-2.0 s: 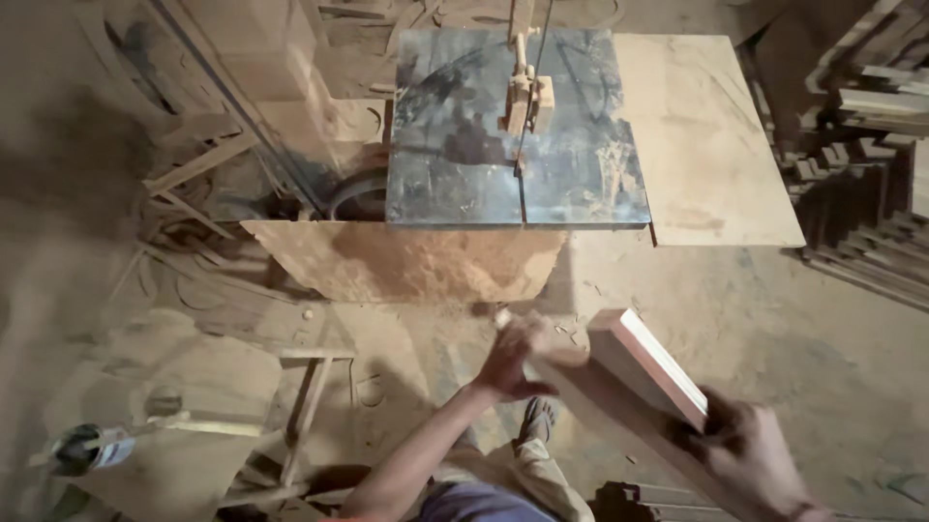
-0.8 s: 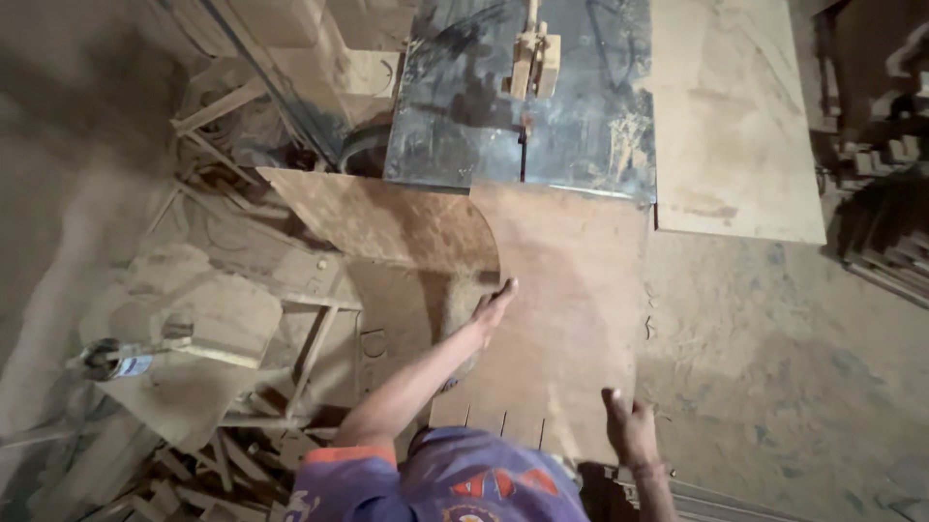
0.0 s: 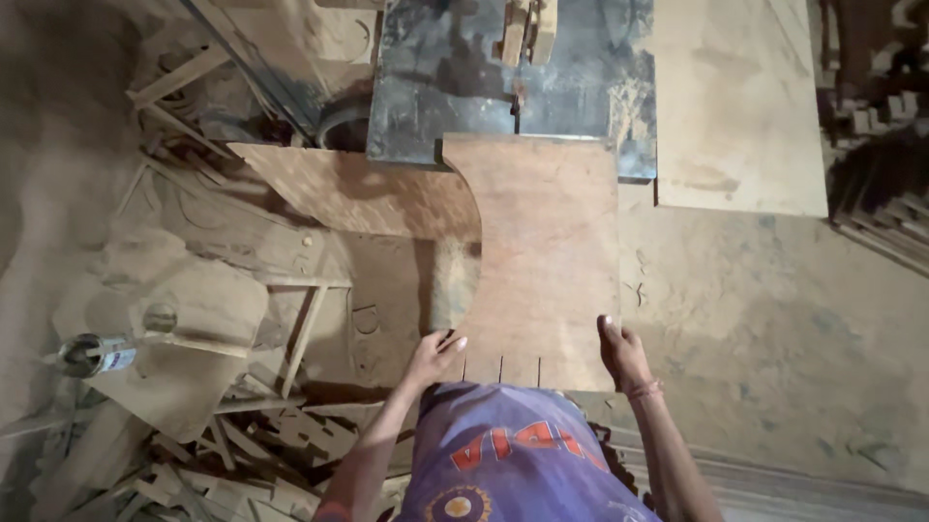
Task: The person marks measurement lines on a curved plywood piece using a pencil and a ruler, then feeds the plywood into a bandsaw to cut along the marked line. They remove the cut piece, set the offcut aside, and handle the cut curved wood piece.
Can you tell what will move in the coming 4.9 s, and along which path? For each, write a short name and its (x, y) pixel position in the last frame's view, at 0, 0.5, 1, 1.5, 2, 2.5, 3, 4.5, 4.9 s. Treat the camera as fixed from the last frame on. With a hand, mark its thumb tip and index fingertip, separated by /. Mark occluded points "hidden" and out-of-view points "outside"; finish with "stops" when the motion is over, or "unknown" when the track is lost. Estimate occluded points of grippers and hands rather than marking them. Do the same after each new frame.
curved plywood piece with slots: (541, 262) (511, 240) (512, 225) (512, 220) (510, 221) (512, 221) (512, 221) (511, 209) (512, 208)
left hand: (471, 336)/(467, 333) (443, 311)/(438, 292) (440, 299)/(437, 286) (443, 293)/(439, 277) (441, 294)/(438, 279) (442, 294)/(439, 277) (444, 294)/(439, 278) (442, 278)/(440, 264) (442, 276)/(441, 262)
right hand: (601, 306)/(596, 329) (574, 296)/(570, 288) (573, 277)/(570, 265) (569, 272)/(566, 267) (569, 279)/(565, 276) (573, 276)/(568, 277) (574, 270)/(569, 262) (569, 260)/(564, 258) (570, 258)/(567, 248)

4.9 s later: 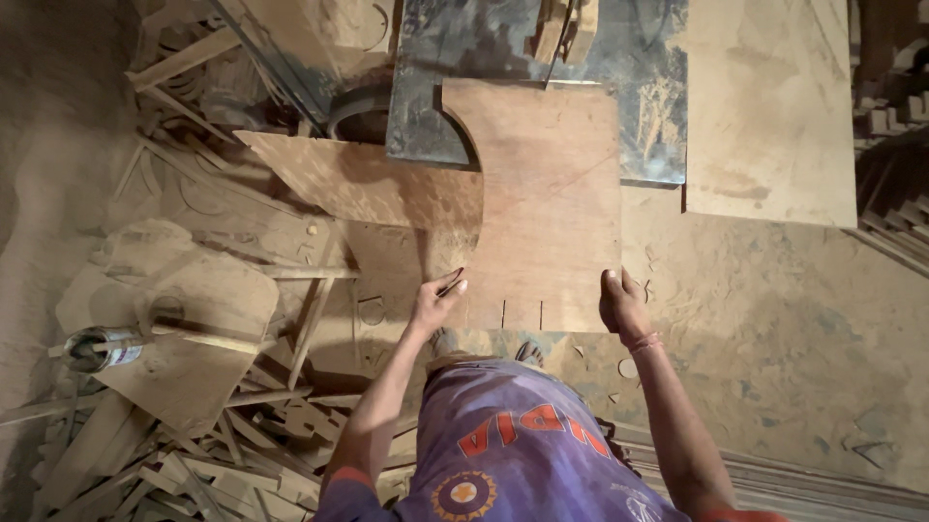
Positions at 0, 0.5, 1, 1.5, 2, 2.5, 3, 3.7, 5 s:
curved plywood piece with slots: (544, 207) (545, 201) (545, 199) (548, 250) (569, 240) (575, 235) (575, 232) (574, 228) (570, 209)
left hand: (470, 277)/(467, 261) (471, 272)/(465, 256) (472, 266)/(466, 250) (470, 322)/(466, 304) (491, 309)/(486, 291) (496, 306)/(490, 289) (497, 302)/(491, 283) (495, 301)/(488, 283) (493, 276)/(487, 260)
right hand: (604, 261)/(599, 250) (604, 254)/(598, 245) (605, 252)/(601, 239) (610, 316)/(603, 315) (629, 304)/(623, 296) (634, 297)/(627, 290) (634, 292)/(629, 291) (634, 291)/(629, 300) (630, 271)/(629, 258)

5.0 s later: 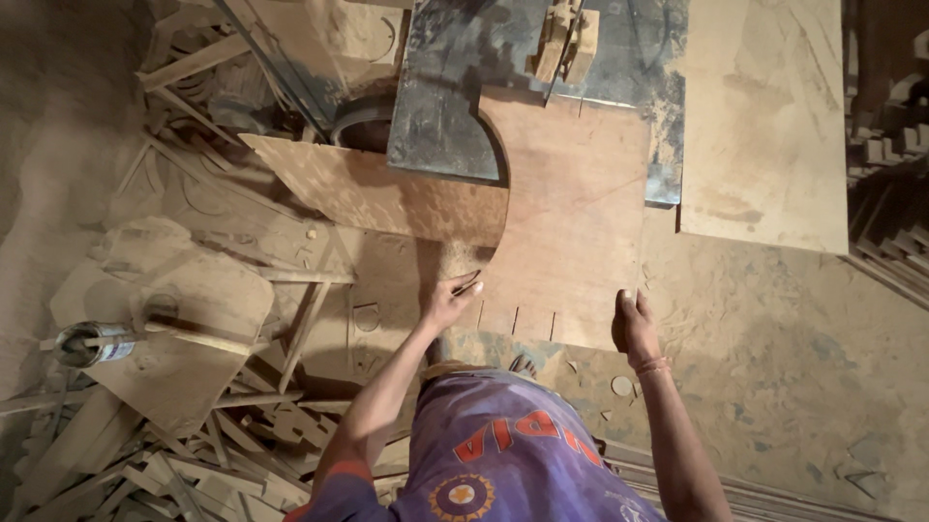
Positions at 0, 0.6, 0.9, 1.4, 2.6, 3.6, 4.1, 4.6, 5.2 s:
curved plywood piece with slots: (566, 219) (568, 215) (568, 214) (569, 256) (594, 256) (600, 251) (598, 248) stops
left hand: (487, 281)/(482, 266) (489, 275)/(486, 259) (493, 272)/(490, 256) (486, 320)/(481, 304) (509, 320)/(504, 303) (516, 317)/(513, 301) (515, 315)/(511, 299) stops
right hand: (623, 282)/(623, 270) (624, 273)/(618, 266) (624, 271)/(617, 264) (625, 323)/(619, 322) (653, 324)/(645, 312) (661, 319)/(659, 304) (658, 320)/(651, 307) stops

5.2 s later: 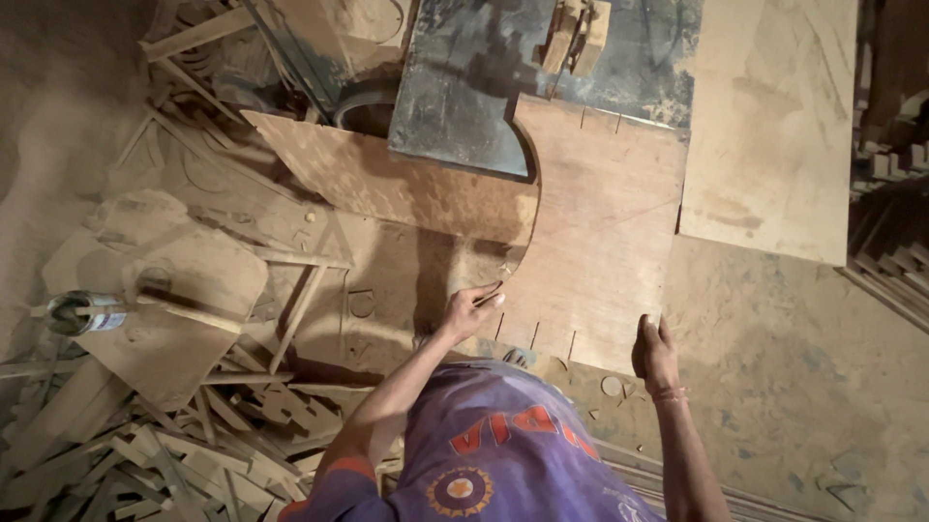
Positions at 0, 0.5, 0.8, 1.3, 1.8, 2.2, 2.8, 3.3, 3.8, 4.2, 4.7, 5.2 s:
curved plywood piece with slots: (594, 235) (592, 232) (594, 230) (593, 227) (594, 225) (596, 220) (597, 215) (596, 223) (580, 292) (522, 303) (488, 328) (568, 308)
left hand: (504, 297)/(500, 280) (502, 292)/(498, 278) (503, 290)/(500, 275) (505, 286)/(502, 272) (507, 281)/(504, 265) (510, 277)/(508, 264) (512, 270)/(509, 256) (511, 280)/(507, 270) (413, 333)/(458, 330) (446, 372)/(456, 364) (403, 360)/(405, 339) (429, 320)/(458, 304)
right hand: (647, 308)/(645, 296) (646, 303)/(640, 290) (647, 302)/(645, 289) (649, 299)/(648, 285) (651, 294)/(649, 281) (654, 289)/(650, 276) (653, 283)/(648, 271) (650, 296)/(642, 291) (616, 368)/(606, 381) (546, 375)/(525, 364) (574, 342)/(566, 331) (607, 360)/(602, 361)

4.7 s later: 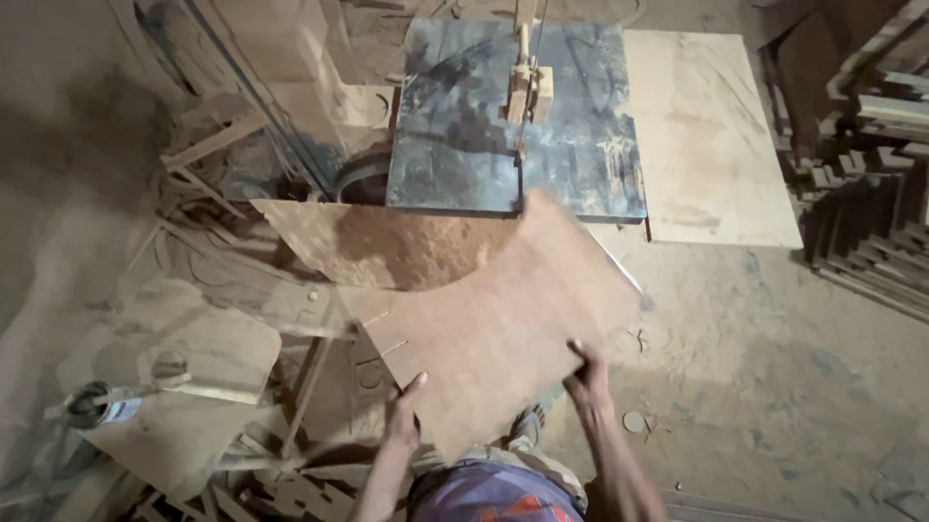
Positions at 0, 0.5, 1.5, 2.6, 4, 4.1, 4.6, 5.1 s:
curved plywood piece with slots: (496, 334) (563, 300) (502, 287) (506, 285) (535, 273) stops
left hand: (424, 375)/(423, 360) (443, 329)/(466, 316) (435, 289)/(436, 297) (439, 285)/(425, 283) (454, 267)/(432, 258) stops
right hand: (574, 332)/(566, 326) (607, 343)/(603, 346) (635, 350)/(609, 344) (593, 333)/(584, 327) (650, 279)/(653, 276) stops

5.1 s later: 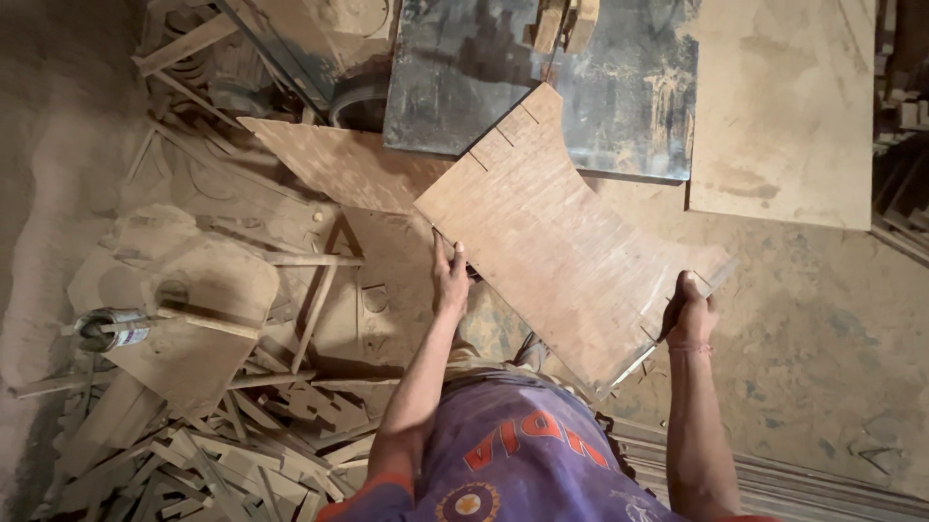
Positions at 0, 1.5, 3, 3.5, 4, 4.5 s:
curved plywood piece with slots: (556, 248) (556, 244) (579, 238) (579, 235) (577, 230) (576, 227)
left hand: (461, 240)/(438, 224) (461, 233)/(436, 216) (488, 233)/(456, 219) (489, 229)/(457, 215) (489, 225)/(457, 210) (485, 222)/(451, 206)
right hand: (690, 265)/(695, 262) (692, 259)/(697, 257) (716, 235)/(717, 233) (717, 235)/(717, 231) stops

